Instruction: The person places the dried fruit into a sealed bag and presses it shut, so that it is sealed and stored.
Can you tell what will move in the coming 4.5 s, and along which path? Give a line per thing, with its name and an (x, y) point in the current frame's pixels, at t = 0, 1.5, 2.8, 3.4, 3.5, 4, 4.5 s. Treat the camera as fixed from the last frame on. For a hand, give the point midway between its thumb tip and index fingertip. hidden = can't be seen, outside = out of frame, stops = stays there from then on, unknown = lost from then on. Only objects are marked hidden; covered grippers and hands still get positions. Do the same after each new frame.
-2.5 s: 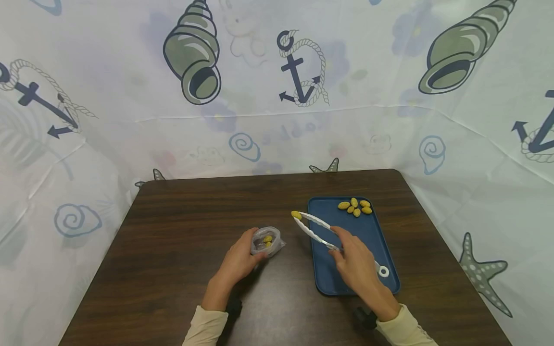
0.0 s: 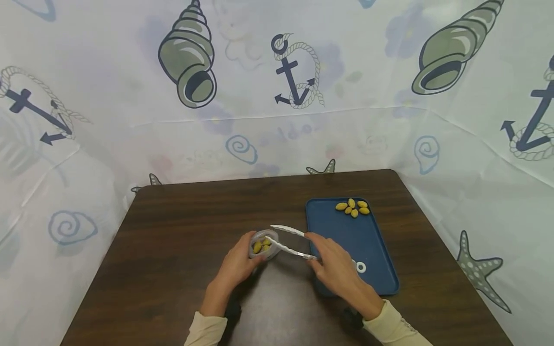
white and metal tongs: (312, 247) (336, 238) (356, 235) (365, 236) (366, 236) (372, 237) (375, 239)
right hand: (299, 248) (323, 236) (347, 231) (355, 231) (356, 232) (363, 233) (366, 234)

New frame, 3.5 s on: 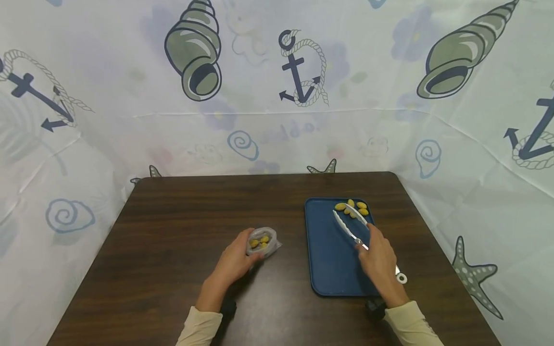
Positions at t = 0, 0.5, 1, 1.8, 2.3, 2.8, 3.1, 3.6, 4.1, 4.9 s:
white and metal tongs: (365, 237) (372, 239) (375, 241) (373, 241) (370, 240) (366, 238) (364, 236) (358, 233) (351, 233) (339, 236)
yellow dried fruit: (353, 214) (353, 214) (353, 214) (352, 213) (347, 212) (342, 208) (338, 206) (331, 204) (322, 205) (307, 209)
right hand: (355, 233) (362, 234) (366, 236) (364, 236) (360, 235) (356, 233) (353, 231) (346, 228) (339, 230) (325, 234)

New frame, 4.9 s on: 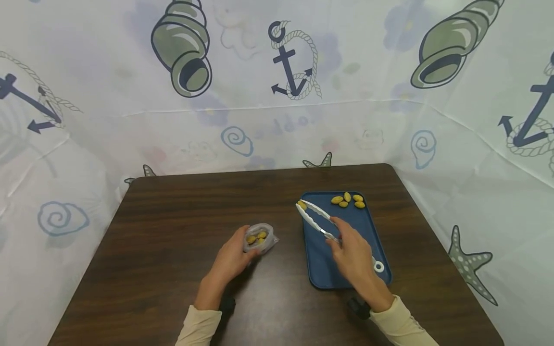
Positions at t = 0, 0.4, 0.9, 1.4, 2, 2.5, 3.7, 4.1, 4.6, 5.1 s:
white and metal tongs: (335, 231) (330, 233) (321, 234) (315, 238) (308, 242) (302, 244) (309, 237) (318, 235) (329, 233) (340, 231)
yellow dried fruit: (302, 205) (297, 207) (287, 212) (280, 217) (272, 222) (266, 227) (263, 232) stops
right hand: (321, 229) (316, 231) (308, 235) (302, 238) (294, 242) (289, 244) (297, 238) (304, 234) (316, 232) (326, 229)

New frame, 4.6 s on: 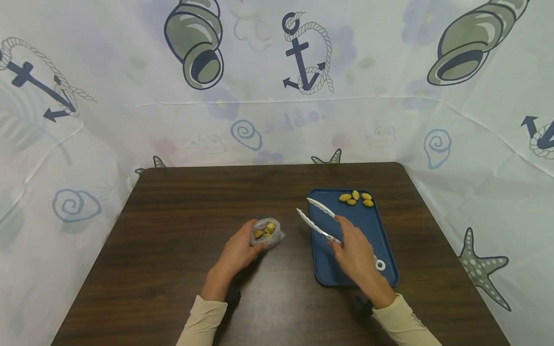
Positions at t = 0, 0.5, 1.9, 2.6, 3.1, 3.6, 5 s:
white and metal tongs: (338, 231) (349, 229) (361, 224) (366, 223) stops
right hand: (324, 229) (334, 227) (351, 220) (358, 218) (358, 219) (358, 221) (356, 223)

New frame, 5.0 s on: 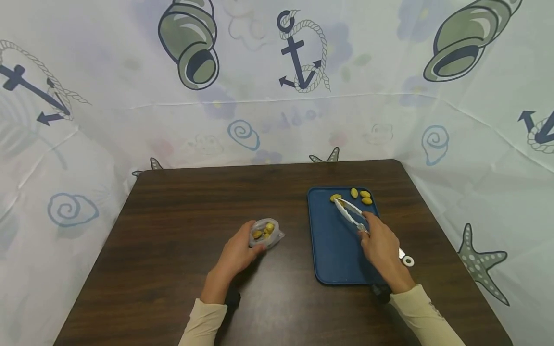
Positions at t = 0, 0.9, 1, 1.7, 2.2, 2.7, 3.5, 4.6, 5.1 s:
white and metal tongs: (366, 225) (355, 226) (352, 225) (342, 227) (337, 228) (330, 230) (320, 230) (302, 233) (299, 236)
yellow dried fruit: (340, 203) (328, 203) (325, 203) (313, 206) (307, 208) (300, 210) (290, 213) (269, 220) (264, 229)
right hand: (355, 221) (342, 222) (340, 223) (329, 226) (323, 227) (316, 229) (307, 230) (289, 234) (286, 236)

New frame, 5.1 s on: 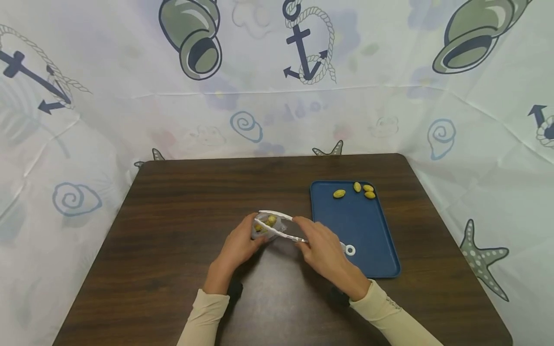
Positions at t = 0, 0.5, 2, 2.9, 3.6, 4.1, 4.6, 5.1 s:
white and metal tongs: (301, 231) (313, 228) (347, 218) (358, 216) (362, 214) stops
right hand: (288, 231) (299, 228) (333, 215) (346, 213) (351, 210) stops

